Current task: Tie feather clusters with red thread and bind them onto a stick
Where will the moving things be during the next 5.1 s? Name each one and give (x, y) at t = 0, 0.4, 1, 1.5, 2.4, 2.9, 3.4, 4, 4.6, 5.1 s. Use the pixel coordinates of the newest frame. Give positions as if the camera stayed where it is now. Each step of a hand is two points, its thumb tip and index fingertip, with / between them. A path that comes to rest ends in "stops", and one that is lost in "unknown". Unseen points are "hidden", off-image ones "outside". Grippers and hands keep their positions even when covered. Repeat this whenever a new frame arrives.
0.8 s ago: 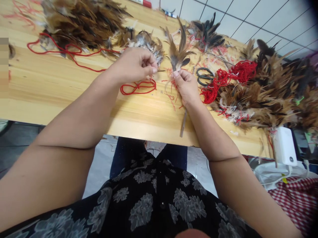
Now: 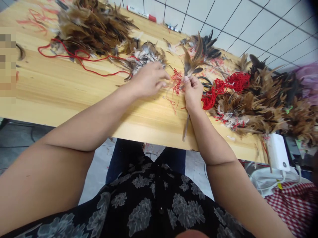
small brown feather cluster: (191, 64) (199, 61) (186, 66) (181, 69) (182, 69) (178, 70) stops
brown feather with gray down: hidden hidden hidden hidden (148, 49) (161, 67) (171, 75) (161, 79) stops
left hand: (162, 85)/(168, 83) (169, 94)/(172, 96) (151, 61)/(139, 64) (140, 69)/(141, 71) (141, 59)/(139, 61) (162, 72)/(156, 71) (173, 87)/(170, 81) (150, 75)/(150, 70) (150, 79)/(151, 79) (149, 78)/(150, 77)
right hand: (183, 73)/(179, 84) (192, 69)/(185, 82) (179, 73)/(177, 84) (174, 75)/(176, 87) (174, 80)/(177, 88) (170, 81)/(172, 89) (167, 76)/(172, 90) (171, 75)/(171, 87) (172, 74)/(173, 87) (169, 76)/(170, 87)

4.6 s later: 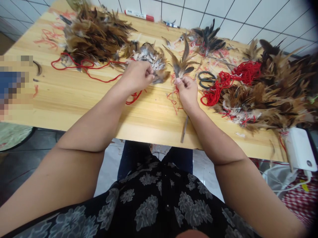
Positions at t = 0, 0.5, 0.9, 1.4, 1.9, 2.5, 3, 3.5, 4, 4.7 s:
small brown feather cluster: (180, 66) (178, 67) (177, 68) (176, 68) (177, 69) (174, 69) (175, 71) (173, 69) stops
brown feather with gray down: (161, 78) (161, 78) (161, 78) (162, 79) (163, 81) (168, 72) hidden hidden hidden hidden
left hand: (150, 79)/(152, 80) (149, 79)/(150, 78) (148, 78)/(149, 75) (154, 85)/(155, 81) (155, 85)/(154, 81) (172, 83)/(165, 80) (176, 83)/(165, 80) (179, 83)/(169, 83) (177, 85)/(169, 82) (176, 85)/(169, 81)
right hand: (172, 72)/(174, 85) (169, 75)/(171, 86) (168, 77)/(170, 87) (167, 77)/(169, 86) (168, 78)/(169, 87) (165, 79)/(172, 89) (160, 83)/(170, 91) (162, 83)/(168, 93) (159, 83)/(167, 93) (159, 84)/(167, 94)

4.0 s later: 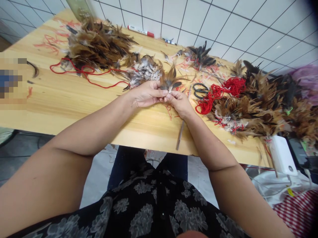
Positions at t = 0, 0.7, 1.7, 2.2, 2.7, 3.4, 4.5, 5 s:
small brown feather cluster: (169, 81) (169, 81) (179, 76) (176, 78) (176, 79) (174, 80) (179, 79) (178, 79)
left hand: (174, 94)/(167, 91) (173, 95)/(167, 90) (145, 74)/(143, 75) (144, 89)/(146, 91) (162, 88)/(158, 82) (172, 88)/(161, 85) (176, 97)/(165, 97) (170, 91)/(161, 89)
right hand: (157, 92)/(165, 101) (158, 93)/(164, 102) (169, 83)/(171, 94) (166, 85)/(169, 96) (164, 85)/(168, 97) (161, 86)/(165, 98) (165, 84)/(171, 96) (165, 86)/(168, 94)

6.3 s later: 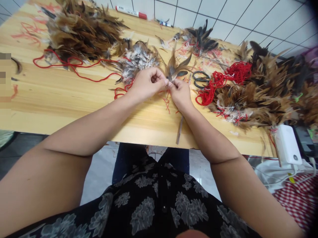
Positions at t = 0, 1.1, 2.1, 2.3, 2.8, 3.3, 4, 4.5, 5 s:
small brown feather cluster: (174, 69) (174, 68) (164, 69) (162, 66) (164, 68) (171, 67) (178, 65) (178, 66) (179, 67)
left hand: (165, 82)/(163, 82) (161, 73)/(156, 77) (172, 84)/(160, 85) (172, 80)/(159, 83) (168, 83)/(158, 85) (149, 59)/(145, 59) (150, 72)/(151, 74) (142, 62)/(139, 61) (140, 74)/(143, 72)
right hand: (162, 82)/(168, 89) (162, 78)/(167, 88) (150, 84)/(162, 94) (149, 82)/(161, 93) (151, 87)/(162, 94) (161, 80)/(168, 89) (165, 77)/(169, 85) (165, 76)/(169, 85) (166, 73)/(171, 86)

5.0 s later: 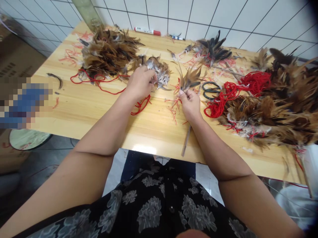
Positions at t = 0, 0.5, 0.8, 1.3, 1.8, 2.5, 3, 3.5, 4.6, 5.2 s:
small brown feather cluster: (188, 80) (188, 80) (188, 80) (188, 79) (188, 79) (188, 79) (184, 80) (182, 82) (182, 83) (178, 83)
small gray-brown feather: hidden hidden hidden hidden (166, 88) (168, 74) (174, 83) hidden hidden hidden
left hand: (151, 86)/(154, 84) (154, 72)/(148, 73) (155, 82)/(151, 79) (156, 69)/(146, 72) (167, 85)/(161, 82) (167, 79)/(161, 79) (177, 95)/(170, 90) (177, 94)/(169, 91) (181, 96)/(170, 93) (181, 95)/(172, 93)
right hand: (175, 86)/(179, 97) (174, 87)/(179, 97) (174, 86)/(178, 97) (173, 87)/(177, 97) (175, 85)/(177, 96) (174, 86)/(175, 96) (171, 90)/(178, 99) (169, 91)/(179, 101) (173, 97)/(174, 102) (170, 97)/(172, 102)

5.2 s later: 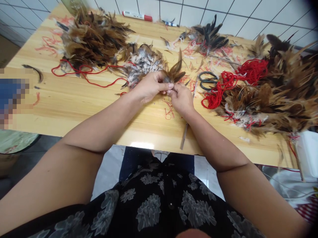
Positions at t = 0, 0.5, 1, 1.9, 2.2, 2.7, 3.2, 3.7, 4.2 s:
small brown feather cluster: (173, 73) (170, 71) (175, 74) (188, 65) (186, 67) (182, 69) (179, 71) (179, 71) (172, 72)
small gray-brown feather: hidden hidden hidden (162, 79) (156, 76) (169, 81) hidden hidden hidden
left hand: (178, 86)/(167, 85) (174, 85)/(166, 84) (176, 90)/(169, 84) (154, 82)/(155, 79) (149, 80)/(149, 77) (169, 82)/(166, 76) (172, 88)/(168, 84) (174, 87)/(167, 84) (179, 87)/(169, 87)
right hand: (165, 90)/(168, 94) (160, 88)/(169, 95) (168, 90)/(170, 95) (175, 77)/(179, 87) (173, 76)/(177, 88) (171, 79)/(173, 89) (164, 83)/(172, 92) (166, 83)/(173, 91) (161, 86)/(169, 93)

